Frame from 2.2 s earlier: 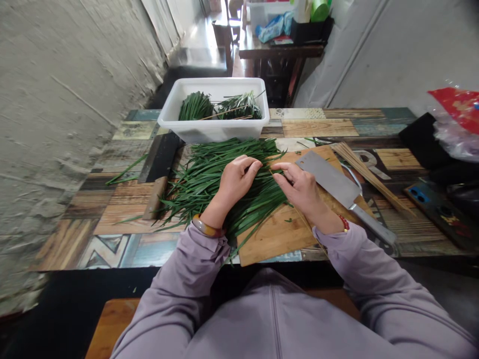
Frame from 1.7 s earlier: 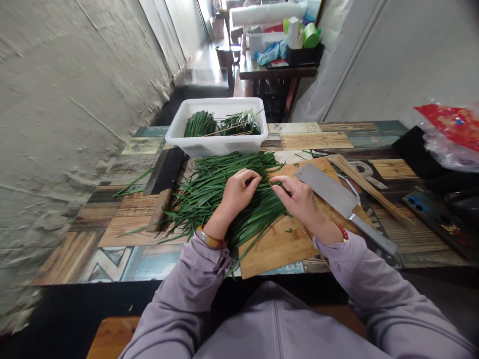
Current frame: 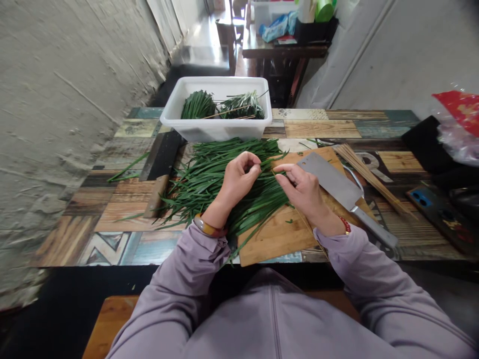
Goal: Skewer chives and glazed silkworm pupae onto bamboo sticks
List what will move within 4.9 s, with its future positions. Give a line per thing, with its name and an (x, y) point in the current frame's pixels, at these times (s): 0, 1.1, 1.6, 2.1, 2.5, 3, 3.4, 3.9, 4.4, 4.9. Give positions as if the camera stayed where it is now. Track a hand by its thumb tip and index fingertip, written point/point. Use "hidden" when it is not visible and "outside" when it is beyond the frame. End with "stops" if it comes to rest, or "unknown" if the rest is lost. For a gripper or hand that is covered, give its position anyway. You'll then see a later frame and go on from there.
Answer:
left hand: (257, 169)/(260, 166) (234, 155)/(240, 144) (249, 170)/(250, 171) (233, 157)/(238, 155) (248, 166)/(249, 164) (248, 167)/(254, 165) (261, 170)/(264, 170) (267, 174)/(267, 174) stops

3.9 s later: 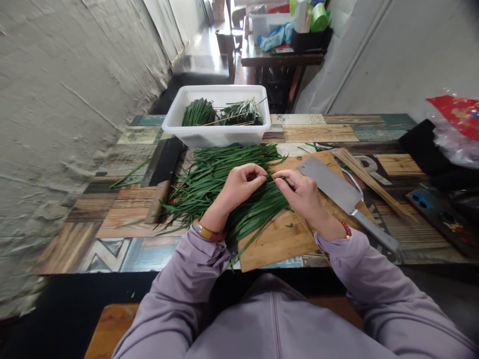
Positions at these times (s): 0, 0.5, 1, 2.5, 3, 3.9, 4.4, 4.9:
bamboo skewer threaded with chives: (264, 201) (264, 202) (265, 201) (265, 204) (265, 203) (265, 204) (257, 201) (245, 233)
left hand: (267, 179)/(266, 179) (267, 177)/(267, 178) (266, 177)/(267, 178) (266, 179)/(270, 182) (267, 176)/(271, 181) (271, 179)/(269, 187) (271, 177)/(266, 179) (231, 185)/(235, 183)
right hand: (277, 180)/(272, 180) (277, 180)/(272, 181) (277, 180)/(272, 181) (278, 180)/(275, 175) (277, 179)/(278, 178) (277, 178)/(272, 170) (270, 187)/(268, 178) (276, 214)/(270, 201)

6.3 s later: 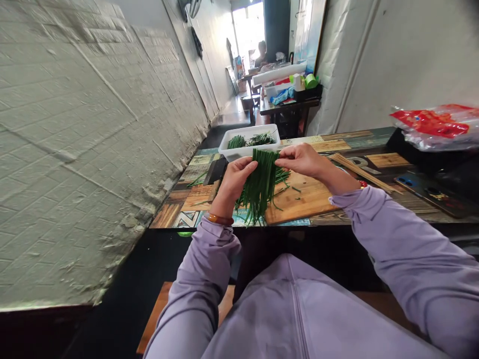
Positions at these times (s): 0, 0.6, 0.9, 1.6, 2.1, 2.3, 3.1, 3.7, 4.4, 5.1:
bamboo skewer threaded with chives: (261, 179) (268, 182) (269, 182) (277, 185) (281, 194) (282, 196) (282, 191) (283, 189) (282, 188) (279, 193)
left hand: (259, 164)/(262, 163) (271, 179)/(275, 173) (275, 188)/(277, 183) (282, 194)/(283, 193) (285, 199)/(284, 202) (286, 202)/(284, 206) (279, 192)/(280, 191) (275, 176)/(275, 171) (265, 164)/(266, 160) (358, 215)/(356, 211)
right hand: (275, 163)/(282, 169) (279, 166)/(284, 172) (279, 167)/(285, 172) (283, 154)/(277, 167) (282, 169)/(283, 175) (285, 173)/(286, 179) (294, 171)/(291, 178) stops

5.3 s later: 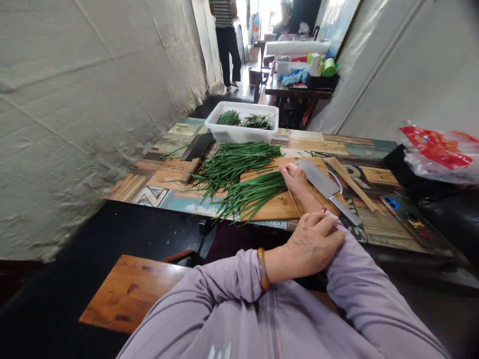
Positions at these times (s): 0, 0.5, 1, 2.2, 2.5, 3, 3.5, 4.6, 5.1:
bamboo skewer threaded with chives: (261, 188) (257, 186) (252, 182) (257, 183) (259, 183) (252, 190) (256, 182) (264, 174) (263, 176)
left hand: (340, 247)/(341, 240) (331, 257)/(331, 243) (288, 212)/(291, 205) (226, 200)/(232, 195) (214, 181)/(222, 176) (221, 162)/(223, 163) (252, 158)/(254, 159) (266, 156)/(265, 158) (258, 151)/(261, 154)
right hand: (282, 167)/(281, 172) (278, 162)/(276, 168) (273, 160)/(270, 167) unknown

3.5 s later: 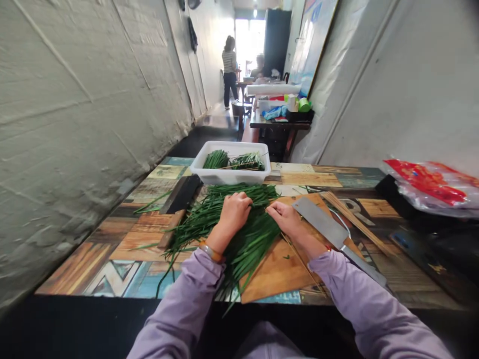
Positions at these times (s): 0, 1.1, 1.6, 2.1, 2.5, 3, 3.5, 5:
bamboo skewer threaded with chives: (258, 237) (267, 231) (267, 233) stops
left hand: (250, 206)/(252, 206) (267, 206)/(266, 207) (257, 201)/(260, 202) (263, 202)/(266, 201) (266, 207)/(269, 209) (266, 208)/(270, 210) (266, 209)/(271, 210) (272, 211)/(274, 216)
right hand: (268, 207)/(268, 214) (277, 206)/(276, 207) (278, 207)/(274, 206) (277, 207)/(273, 208) (276, 208)/(272, 205) (276, 208)/(273, 204) (276, 209)/(273, 206) (276, 208)/(275, 209)

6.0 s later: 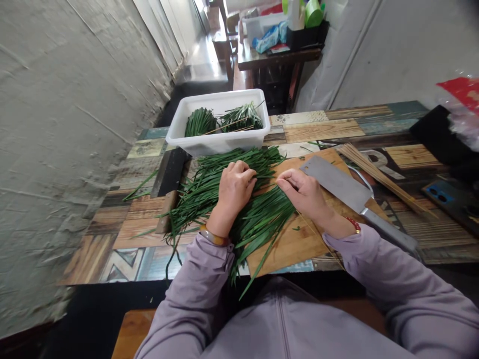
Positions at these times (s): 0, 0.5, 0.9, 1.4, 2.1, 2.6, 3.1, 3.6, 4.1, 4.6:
left hand: (255, 178)/(256, 177) (252, 175)/(257, 179) (258, 180)/(265, 175) (266, 181)/(267, 184) (268, 182)/(271, 184) (268, 181)/(274, 184) (267, 182)/(273, 184) (270, 183)/(274, 187) (270, 183)/(275, 186) (250, 175)/(253, 176)
right hand: (278, 181)/(279, 186) (278, 181)/(278, 186) (279, 181)/(278, 186) (279, 180)/(275, 184) (279, 179)/(276, 185) (278, 179)/(277, 173) (279, 180)/(275, 177) (278, 180)/(276, 179) (279, 178)/(281, 183) (278, 180)/(277, 185)

